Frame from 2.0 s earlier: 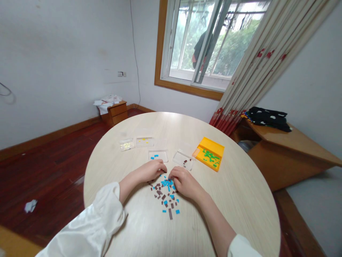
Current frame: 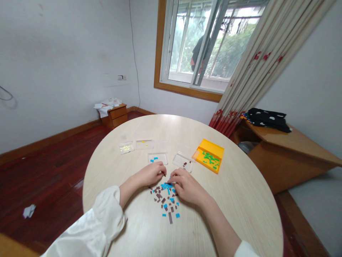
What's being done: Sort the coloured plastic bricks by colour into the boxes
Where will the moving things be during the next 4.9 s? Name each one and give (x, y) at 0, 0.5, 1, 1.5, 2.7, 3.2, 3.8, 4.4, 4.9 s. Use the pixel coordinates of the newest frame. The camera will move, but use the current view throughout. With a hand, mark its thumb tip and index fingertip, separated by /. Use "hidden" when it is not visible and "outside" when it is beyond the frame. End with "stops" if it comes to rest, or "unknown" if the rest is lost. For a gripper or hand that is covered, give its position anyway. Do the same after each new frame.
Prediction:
small blue brick: (169, 183) (172, 174) (173, 175) (173, 175) (184, 161) stops
small blue brick: hidden hidden hidden hidden hidden hidden hidden (172, 177) (191, 167)
small brown brick: hidden (165, 175) (167, 165) hidden hidden (159, 162) stops
left hand: (161, 174)/(166, 177) (162, 174)/(165, 177) (163, 165)/(167, 168) (155, 156)/(158, 155) (160, 164)/(163, 166) (162, 174)/(166, 178) (163, 177)/(165, 179) (164, 179)/(165, 179) (157, 156)/(155, 163)
right hand: (176, 183)/(167, 184) (178, 175)/(171, 174) (174, 175)/(169, 176) (174, 175)/(170, 175) (176, 182)/(168, 186) (179, 180)/(172, 185) (177, 181)/(169, 185) (178, 177)/(171, 180) (197, 167)/(190, 167)

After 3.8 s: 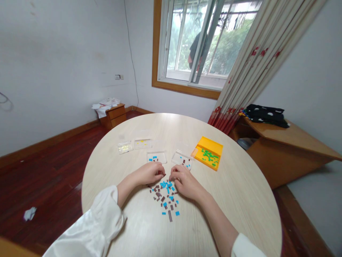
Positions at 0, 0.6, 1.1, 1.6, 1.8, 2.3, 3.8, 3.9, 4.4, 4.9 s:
small blue brick: hidden (171, 175) (190, 165) stops
small brown brick: (158, 160) (158, 160) (158, 160) (158, 160) (158, 160) (158, 160) hidden hidden (157, 159) (154, 148)
left hand: (162, 175)/(165, 178) (164, 177)/(165, 178) (156, 155)/(154, 162) (151, 156)/(153, 156) (151, 159)/(154, 159) (154, 162)/(157, 162) (154, 162)/(158, 165) (154, 162)/(158, 164) (154, 160)/(157, 163) (155, 148)/(154, 150)
right hand: (177, 179)/(169, 183) (177, 175)/(170, 179) (196, 165)/(189, 165) (193, 166)/(188, 168) (194, 166)/(190, 170) (190, 165)/(187, 165) (190, 166)/(185, 166) (190, 166)/(185, 167) (185, 163)/(182, 162) (185, 160)/(181, 160)

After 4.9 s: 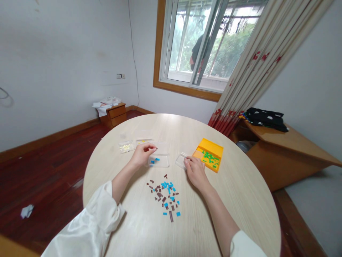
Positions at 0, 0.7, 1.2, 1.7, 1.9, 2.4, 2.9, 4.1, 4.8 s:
small blue brick: hidden hidden hidden hidden hidden (188, 164) (178, 154) hidden hidden
right hand: (186, 161)/(182, 161) (197, 164)/(193, 164) (197, 169)/(190, 171) (194, 168)/(186, 167) (193, 170)/(186, 171) (194, 169)/(185, 168) (183, 168)/(174, 156) (192, 167)/(188, 172) (176, 168)/(168, 157)

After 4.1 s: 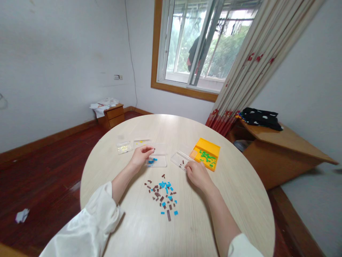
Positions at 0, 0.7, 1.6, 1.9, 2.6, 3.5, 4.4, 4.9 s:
small brown brick: (154, 148) (153, 148) (180, 158) (183, 161) hidden hidden hidden hidden
small brown brick: (164, 176) (164, 176) (164, 176) (164, 176) (163, 177) (165, 175) (185, 158) hidden
left hand: (156, 151)/(154, 151) (155, 150)/(153, 150) (161, 155)/(162, 157) (161, 155)/(160, 158) (159, 165)/(158, 168) (151, 175)/(154, 175) (150, 183)/(149, 183) (151, 182)/(150, 181)
right hand: (189, 167)/(185, 171) (173, 167)/(166, 156) (183, 161)/(182, 154) unknown

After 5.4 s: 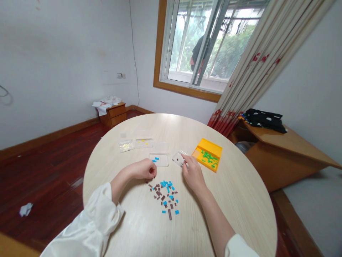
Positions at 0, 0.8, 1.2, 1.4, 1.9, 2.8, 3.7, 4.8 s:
left hand: (150, 177)/(152, 180) (164, 166)/(164, 167) (170, 167)/(167, 167) (170, 168)/(168, 168) (168, 162)/(166, 163) (166, 171)/(164, 172) (160, 175)/(165, 179) (156, 176)/(163, 180)
right hand: (185, 163)/(180, 155) (168, 170)/(164, 164) (167, 169)/(165, 165) (168, 169)/(165, 166) (177, 165)/(173, 166) (177, 179)/(169, 182) (177, 182)/(169, 185) (175, 180)/(165, 180)

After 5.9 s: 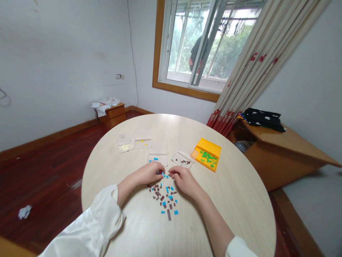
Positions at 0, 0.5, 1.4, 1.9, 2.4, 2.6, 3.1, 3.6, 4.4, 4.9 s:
small blue brick: (163, 174) (157, 157) (157, 161) hidden hidden hidden hidden hidden hidden hidden
small blue brick: hidden hidden hidden hidden (162, 173) (163, 165) (165, 157) stops
left hand: (162, 176)/(165, 176) (156, 159)/(158, 156) (157, 157)/(158, 158) (164, 176)/(166, 173) (164, 176)/(166, 177) (162, 166)/(164, 167) (158, 159)/(161, 155) (160, 164)/(162, 166) (166, 176)/(169, 180) (156, 156)/(157, 157)
right hand: (176, 175)/(167, 175) (175, 186)/(166, 187) (176, 171)/(174, 172) (191, 158)/(189, 154) (185, 163)/(180, 159) (176, 170)/(172, 169) (173, 181)/(166, 182) (174, 187)/(166, 188) (179, 192)/(175, 192) (181, 168)/(179, 170)

